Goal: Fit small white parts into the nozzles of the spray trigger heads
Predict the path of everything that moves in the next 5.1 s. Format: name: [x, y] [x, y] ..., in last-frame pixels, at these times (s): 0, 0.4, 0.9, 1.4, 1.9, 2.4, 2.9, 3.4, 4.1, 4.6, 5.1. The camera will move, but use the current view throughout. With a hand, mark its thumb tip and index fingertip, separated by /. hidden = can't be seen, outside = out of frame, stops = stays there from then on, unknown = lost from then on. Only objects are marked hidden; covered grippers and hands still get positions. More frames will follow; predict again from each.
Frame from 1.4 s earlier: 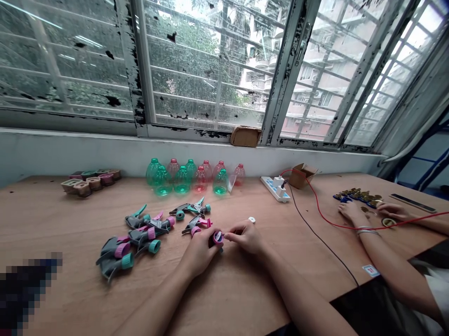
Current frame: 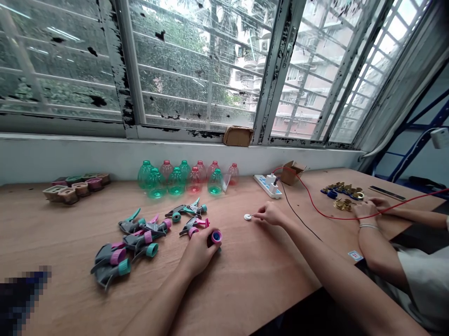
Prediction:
grey spray head with pink collar: [213, 239] [213, 238] [214, 239] [202, 225] [127, 230] [110, 233] stops
grey spray head with teal collar: [177, 214] [177, 214] [177, 214] [177, 214] [177, 214] [176, 214] [188, 208] [218, 238] stops
metal tweezers: [257, 216] [253, 215] [251, 212] [227, 212] [224, 226] [226, 222] [226, 221] [230, 221] [229, 231] [231, 233] [232, 237]
left hand: [219, 242]/[222, 236] [219, 242]/[223, 236] [218, 242]/[223, 237] [202, 231]/[208, 215] [162, 216]/[149, 224] [171, 212]/[181, 211] [189, 214]/[193, 213] [219, 246]/[221, 241] stops
right hand: [253, 215]/[259, 220] [250, 214]/[255, 216] [251, 212]/[255, 214] [229, 214]/[228, 218] [224, 227]/[223, 229] [227, 223]/[226, 225] [227, 221]/[225, 224] [229, 224]/[227, 225] [227, 232]/[226, 235] [230, 234]/[233, 237] [232, 235]/[238, 240]

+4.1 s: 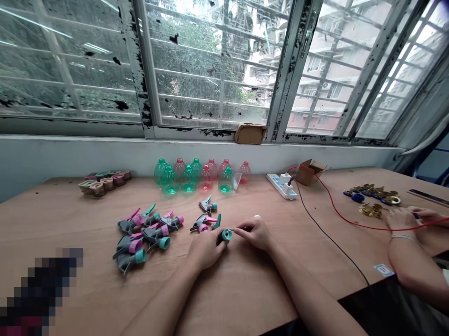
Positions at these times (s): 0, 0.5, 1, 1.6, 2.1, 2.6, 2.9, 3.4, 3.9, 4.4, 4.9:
metal tweezers: [237, 229] [239, 232] [240, 236] [240, 235] [238, 232] [237, 229] [237, 229] [237, 231] [254, 218] [268, 216] [266, 215]
small white disc: [228, 234] [230, 235] [232, 236] [230, 236] [227, 234] [226, 230] [227, 232] [227, 234] [248, 216] [258, 215] [257, 216]
right hand: [235, 230]/[235, 233] [239, 232]/[242, 236] [241, 234]/[247, 239] [238, 237]/[242, 238] [237, 232]/[241, 235] [234, 230]/[237, 234] [234, 230]/[235, 234] [233, 233]/[233, 236] [252, 219]/[252, 225] [266, 216]/[271, 222] [261, 215]/[268, 220]

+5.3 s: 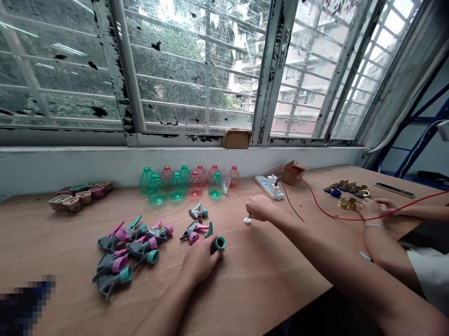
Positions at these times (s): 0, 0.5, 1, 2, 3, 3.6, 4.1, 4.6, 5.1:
grey spray head with teal collar: [216, 244] [217, 243] [165, 220] stops
grey spray head with pink collar: [192, 231] [192, 231] [192, 231] [204, 243] stops
metal tweezers: [249, 215] [249, 208] [220, 224] [223, 231] [223, 240] [223, 237] stops
left hand: [220, 249]/[219, 250] [221, 249]/[221, 250] [170, 227]/[173, 220] [205, 249]/[210, 242] [210, 246]/[217, 239] stops
right hand: [251, 216]/[253, 215] [248, 210]/[253, 210] [222, 228]/[218, 229] [225, 234]/[222, 233] [225, 239]/[228, 245] [225, 237]/[224, 240] [224, 236]/[221, 238] [225, 238]/[224, 241] [223, 237]/[226, 243]

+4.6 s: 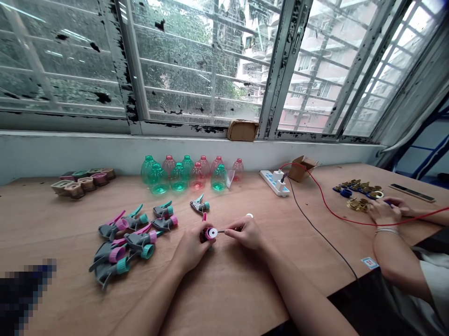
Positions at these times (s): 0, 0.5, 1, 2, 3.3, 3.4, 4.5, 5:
grey spray head with pink collar: [208, 234] [207, 234] [207, 234] [207, 233] [208, 234] [208, 234] [145, 219] [143, 227]
metal tweezers: [224, 231] [224, 230] [222, 229] [262, 210] [252, 210] [252, 210] [223, 219] [228, 214]
small white disc: [213, 232] [212, 232] [212, 232] [253, 209] [249, 216] stops
left hand: [213, 239]/[215, 232] [212, 239]/[216, 233] [214, 240]/[216, 233] [210, 239]/[215, 232] [212, 240]/[216, 232] [212, 239]/[216, 232] [165, 214]/[156, 219] [204, 212]/[211, 198]
right hand: [225, 232]/[225, 234] [224, 231]/[227, 237] [223, 230]/[222, 233] [263, 212]/[264, 218] [256, 211]/[257, 211] [256, 211]/[257, 210] [225, 220]/[222, 220] [231, 216]/[227, 219]

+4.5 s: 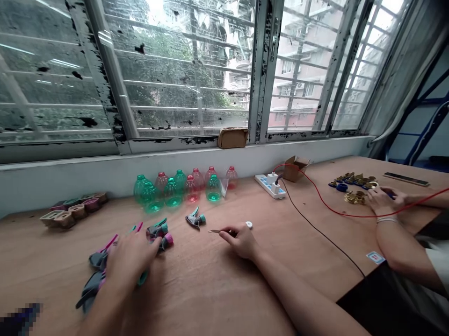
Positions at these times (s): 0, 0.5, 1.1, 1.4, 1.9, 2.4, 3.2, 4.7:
grey spray head with pink collar: [138, 243] [136, 252] stops
grey spray head with teal collar: [194, 219] [199, 219] [200, 245] [203, 251] stops
metal tweezers: [219, 231] [224, 226] [221, 242] [220, 245] stops
left hand: [158, 234]/[150, 241] [200, 226]/[207, 210] [204, 253]/[209, 240] [207, 258]/[217, 244] [207, 256]/[214, 246] stops
right hand: [222, 233]/[219, 233] [227, 228]/[223, 232] [224, 242]/[224, 246] [223, 245]/[222, 248] [222, 245]/[225, 248] [223, 247]/[230, 252] [223, 249]/[222, 253] [223, 248]/[223, 254]

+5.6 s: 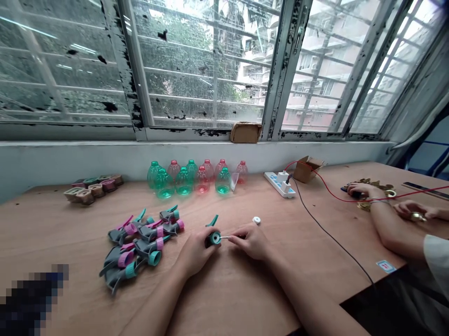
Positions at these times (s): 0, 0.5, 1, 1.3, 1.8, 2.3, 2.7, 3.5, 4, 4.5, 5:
metal tweezers: [228, 237] [229, 236] [229, 236] [233, 231] [270, 215] [266, 215] [263, 214] [262, 213] [248, 214] [247, 215] [245, 213]
small white disc: [215, 238] [215, 236] [217, 237] [225, 230] [261, 213] [258, 216] [255, 218] [256, 218] hidden hidden hidden
right hand: [230, 237]/[228, 242] [230, 236]/[232, 244] [228, 238]/[228, 246] [234, 233]/[233, 241] [270, 215]/[275, 223] unknown

